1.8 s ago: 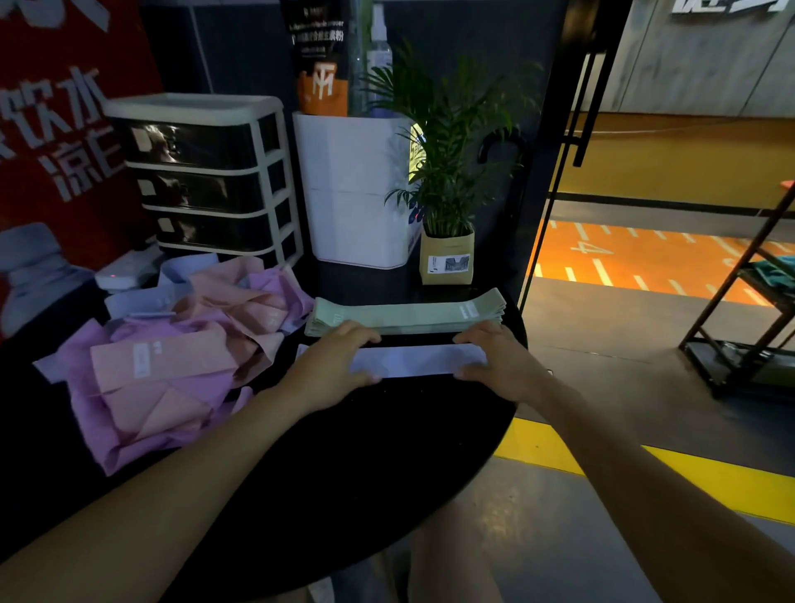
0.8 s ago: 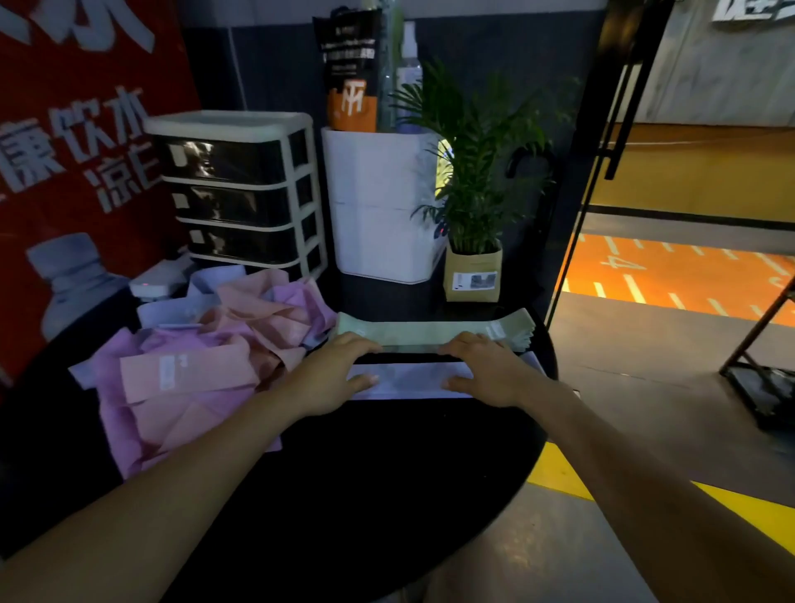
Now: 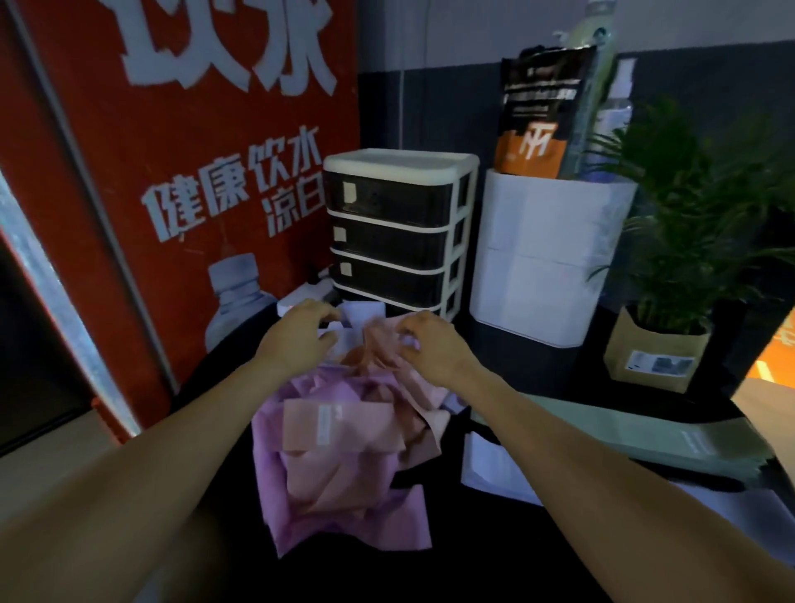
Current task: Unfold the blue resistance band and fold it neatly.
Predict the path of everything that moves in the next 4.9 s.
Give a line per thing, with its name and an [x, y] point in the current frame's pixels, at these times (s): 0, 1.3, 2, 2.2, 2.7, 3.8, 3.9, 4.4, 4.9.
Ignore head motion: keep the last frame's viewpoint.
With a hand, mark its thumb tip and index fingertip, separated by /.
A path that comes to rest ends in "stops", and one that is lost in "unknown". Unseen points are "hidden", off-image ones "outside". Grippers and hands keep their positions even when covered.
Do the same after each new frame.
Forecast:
blue resistance band: [345, 338] [335, 255] [324, 237] [340, 233] [285, 277] [231, 283] [240, 282] [257, 306] [225, 327]
blue resistance band: [364, 313] [308, 320] [322, 336] [308, 322] [313, 350] [330, 340] [334, 341] [342, 315] [379, 332]
left hand: [332, 332]/[336, 319] [331, 202]/[335, 201] [320, 171]/[322, 180] [332, 157]/[325, 135] [265, 201]/[275, 201] [156, 208]/[151, 226] [153, 211]/[144, 230] [215, 231]/[215, 244] [151, 241]/[157, 257]
right hand: [403, 343]/[398, 329] [368, 250]/[372, 258] [392, 141]/[379, 149] [388, 146]/[372, 146] [368, 280]/[363, 277] [361, 347]/[358, 336] [364, 345]/[366, 339] [364, 311]/[362, 303] [406, 325]/[393, 322]

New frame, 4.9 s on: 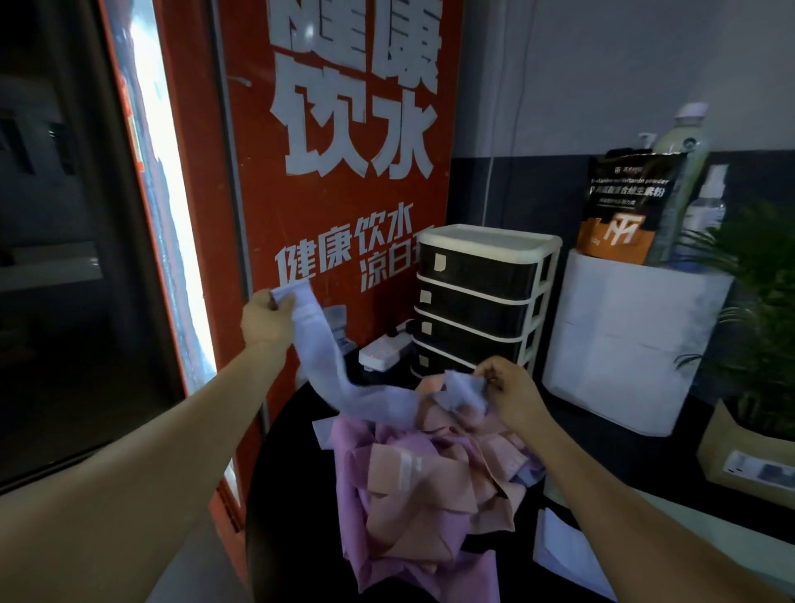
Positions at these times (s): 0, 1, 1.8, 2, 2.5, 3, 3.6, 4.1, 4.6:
blue resistance band: [329, 369] [438, 351] [698, 409] [725, 419] [722, 547] outside outside outside outside
blue resistance band: [462, 393] [467, 445] stops
left hand: [287, 294]/[290, 307] [461, 259]/[460, 269] [641, 238]/[650, 231] [606, 280]/[616, 276] [552, 416]/[537, 410] [553, 505]/[538, 501] [547, 532]/[538, 528] [551, 537]/[543, 522] [572, 570]/[555, 523]
right hand: [485, 388]/[474, 384] [481, 256]/[472, 264] [637, 406]/[640, 390] [705, 459]/[747, 489] outside outside outside/[750, 577] outside/[686, 589] outside/[688, 586]

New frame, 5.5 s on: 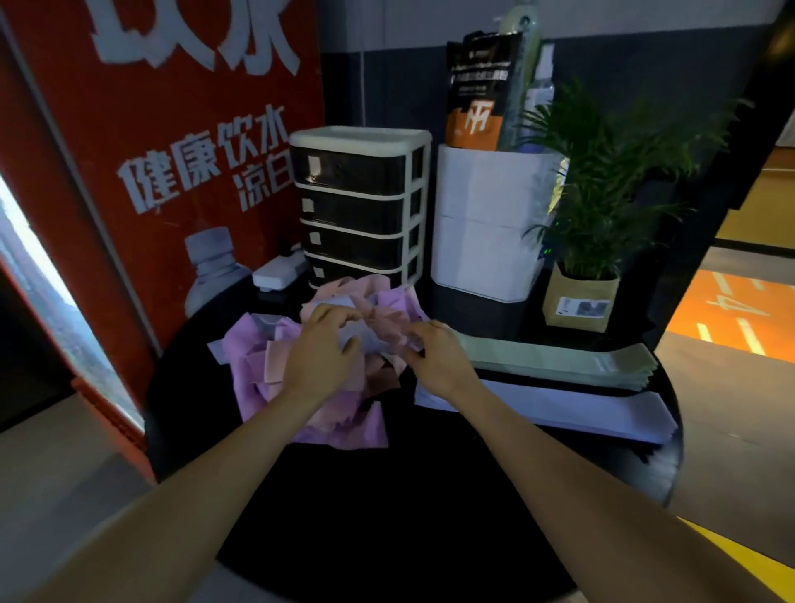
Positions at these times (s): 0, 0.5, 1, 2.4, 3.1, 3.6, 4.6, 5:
blue resistance band: [360, 334] [340, 306] [347, 225] [474, 259] [500, 267] [520, 347] [536, 407] [535, 405]
left hand: [350, 338]/[356, 316] [314, 340]/[324, 317] [340, 218]/[328, 174] [471, 133]/[468, 140] [413, 205]/[418, 202] [401, 302]/[399, 299] [424, 385]/[417, 372] [424, 376]/[415, 374]
right hand: [402, 350]/[401, 339] [369, 304]/[364, 303] [367, 183]/[367, 180] [490, 149]/[492, 171] [544, 296]/[571, 313] [630, 376]/[621, 376] [589, 386]/[595, 361] [527, 413]/[524, 400]

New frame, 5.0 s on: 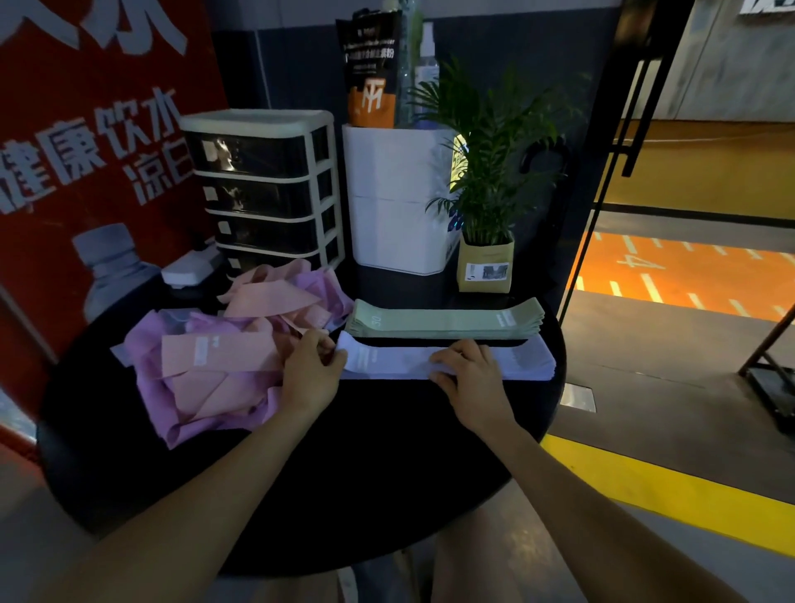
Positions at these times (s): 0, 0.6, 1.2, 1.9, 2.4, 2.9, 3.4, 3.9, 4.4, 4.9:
blue resistance band: [122, 353] [122, 353] [122, 353] [122, 353] [195, 290] [159, 216] [204, 177] [317, 226] [403, 283] [444, 298]
left hand: [340, 350]/[330, 349] [334, 372]/[340, 348] [331, 347]/[335, 326] [171, 304]/[175, 287] [184, 300]/[186, 300] [179, 185]/[176, 190] [220, 102]/[228, 104] [342, 171]/[347, 170] [424, 270]/[418, 268] [377, 315]/[355, 318]
right hand: [435, 371]/[434, 360] [437, 370]/[434, 357] [410, 345]/[405, 329] [229, 279]/[229, 268] [227, 288]/[224, 288] [209, 204]/[214, 201] [237, 91]/[264, 111] [359, 130]/[386, 148] [464, 184]/[474, 199] [545, 270]/[546, 271]

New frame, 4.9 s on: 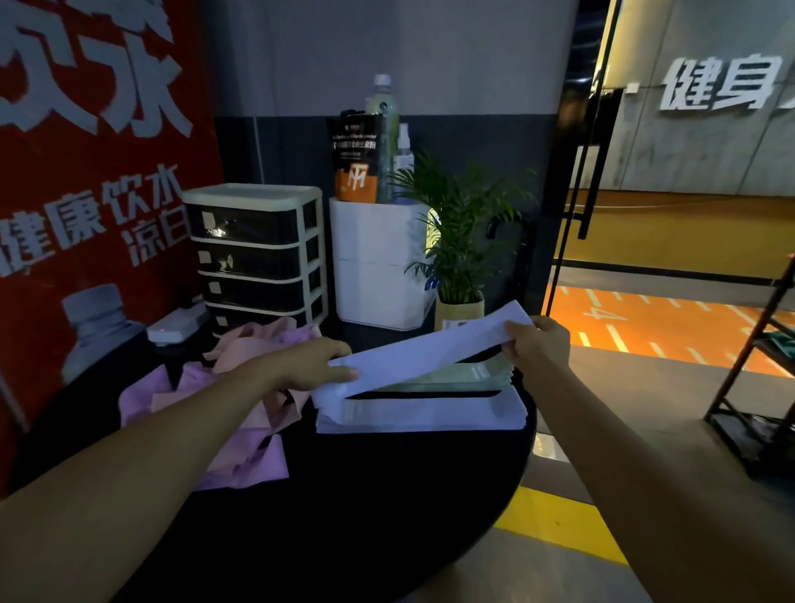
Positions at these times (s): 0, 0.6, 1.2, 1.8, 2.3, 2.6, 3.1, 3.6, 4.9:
blue resistance band: [422, 354] [420, 407] [417, 413] [404, 418] stops
blue resistance band: hidden hidden hidden hidden hidden hidden [311, 375] [290, 349] [240, 294]
pile of pink and purple resistance bands: [224, 404] [224, 404] [224, 404] [224, 404] [224, 404] [224, 404] [221, 416] [210, 414] [204, 417]
left hand: [361, 370]/[341, 374] [339, 390]/[329, 383] [340, 419]/[332, 390] [332, 426]/[329, 399] [321, 373]/[321, 359] [278, 361]/[279, 338] [259, 376]/[263, 351] [230, 348]/[233, 345] [238, 239]/[243, 233]
right hand: [509, 327]/[511, 328] [516, 398]/[516, 388] [443, 419]/[443, 402] [439, 422]/[431, 415] [403, 387]/[395, 371] [339, 361]/[330, 351] [312, 379]/[309, 368] [298, 325]/[292, 331] [283, 204]/[271, 209]

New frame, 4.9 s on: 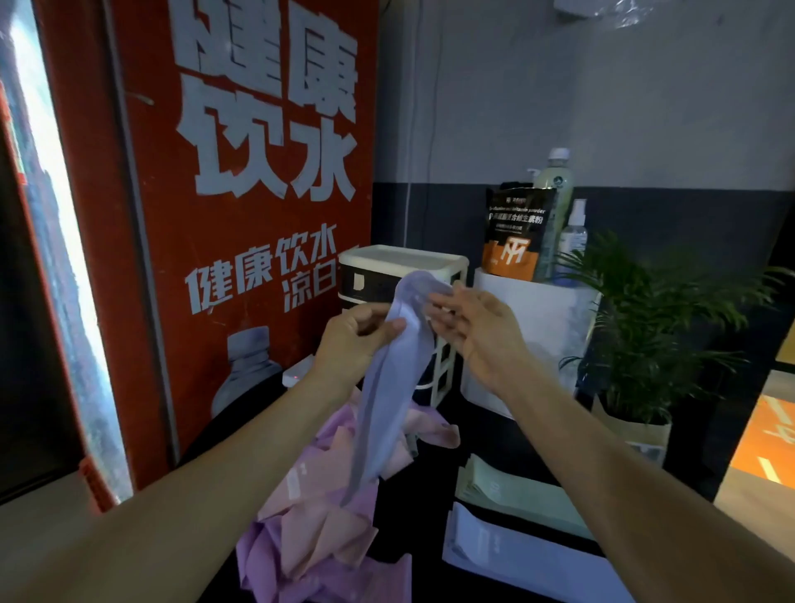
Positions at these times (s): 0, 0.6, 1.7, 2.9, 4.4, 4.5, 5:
blue resistance band: [391, 379] [430, 389] [444, 407] [508, 434] [587, 560] [590, 578] [584, 582]
left hand: [400, 321]/[404, 313] [406, 331]/[417, 345] [437, 331]/[455, 325] [530, 332]/[534, 318] [454, 495]/[452, 499] [454, 513]/[453, 509] [456, 528]/[452, 518]
right hand: [452, 287]/[438, 291] [467, 320]/[465, 346] [456, 304]/[455, 303] [534, 310]/[534, 302] [745, 570]/[731, 564] [754, 580]/[742, 568] [742, 587]/[731, 553]

